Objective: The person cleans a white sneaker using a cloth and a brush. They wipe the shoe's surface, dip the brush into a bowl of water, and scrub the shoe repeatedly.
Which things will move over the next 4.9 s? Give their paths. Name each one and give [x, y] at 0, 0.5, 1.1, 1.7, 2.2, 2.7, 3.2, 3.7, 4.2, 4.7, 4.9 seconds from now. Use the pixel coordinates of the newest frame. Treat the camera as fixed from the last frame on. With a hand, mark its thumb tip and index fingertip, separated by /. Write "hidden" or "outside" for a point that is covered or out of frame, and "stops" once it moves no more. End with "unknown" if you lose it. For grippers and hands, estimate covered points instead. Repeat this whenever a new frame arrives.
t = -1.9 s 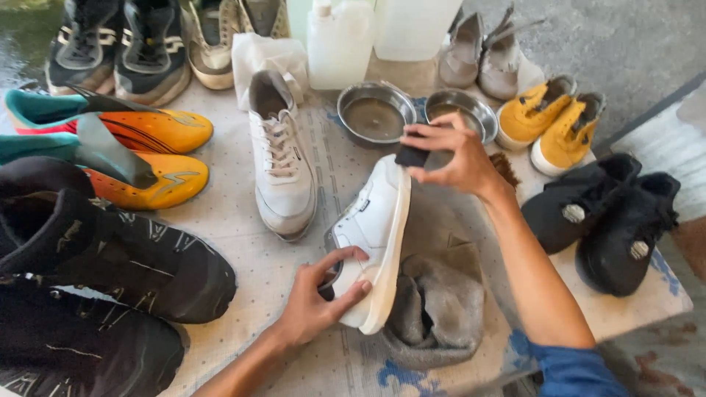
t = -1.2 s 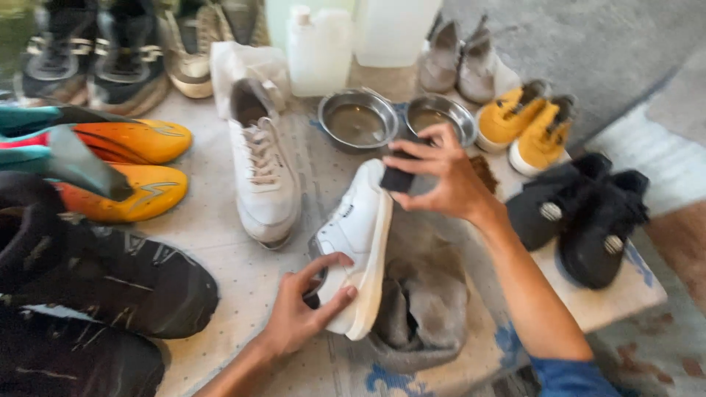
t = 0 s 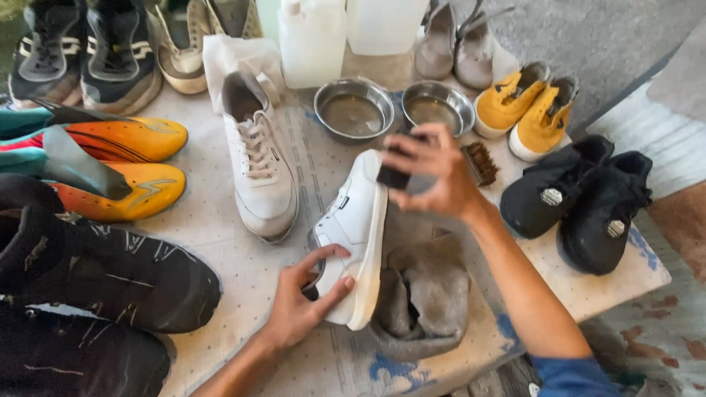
black shoe brush: [398, 165] [399, 173] [397, 185] [398, 167] [392, 160] [393, 170] [394, 165] [395, 153] [398, 166] [401, 186] [396, 212]
right hand: [390, 204]/[386, 165] [395, 198]/[386, 162] [393, 218]/[383, 182] [387, 202]/[385, 166] [390, 188]/[381, 156] [396, 191]/[383, 152] [394, 184]/[384, 148] [391, 185]/[391, 142] [390, 198]/[388, 155] [388, 229]/[388, 185] [388, 245]/[383, 203]

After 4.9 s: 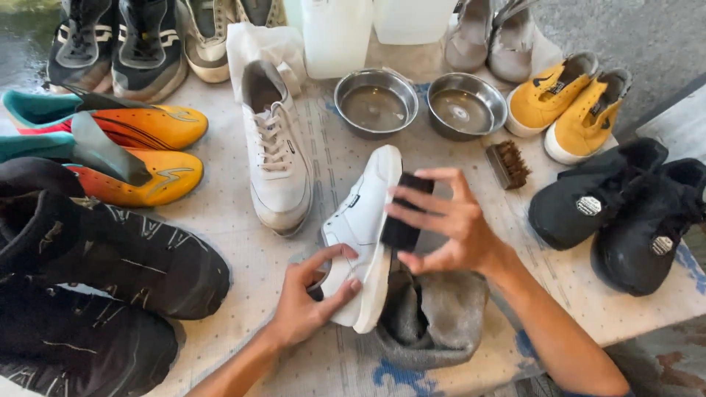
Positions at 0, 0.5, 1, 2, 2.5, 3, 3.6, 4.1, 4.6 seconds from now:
black shoe brush: [407, 213] [395, 240] [396, 253] [399, 248] [398, 248] [405, 246] [392, 308] [390, 297] [382, 300]
left hand: [358, 282]/[357, 259] [358, 282]/[358, 259] [354, 281]/[356, 259] [348, 275]/[357, 260] stops
right hand: [397, 247]/[393, 203] [389, 272]/[383, 227] [386, 275]/[389, 232] [382, 290]/[382, 243] [379, 304]/[379, 258] [391, 299]/[385, 270] [390, 327]/[388, 317] [381, 332]/[378, 288] [369, 337]/[363, 289]

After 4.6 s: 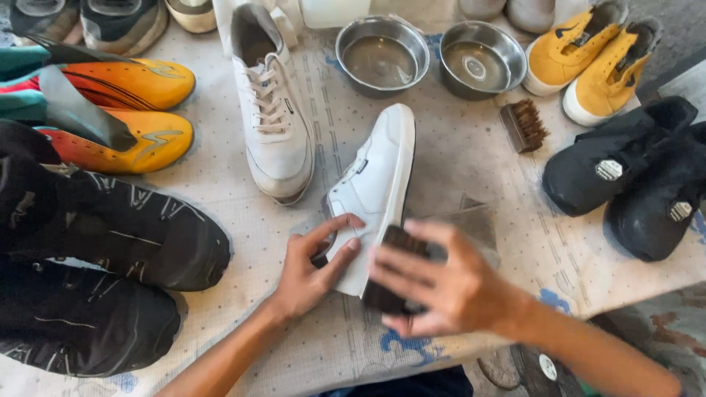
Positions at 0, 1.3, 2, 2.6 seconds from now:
black shoe brush: [395, 271] [417, 218] [419, 187] [428, 147]
right hand: [381, 308]/[375, 260] [402, 273]/[395, 267] [406, 234]/[404, 189] [409, 195]/[418, 146]

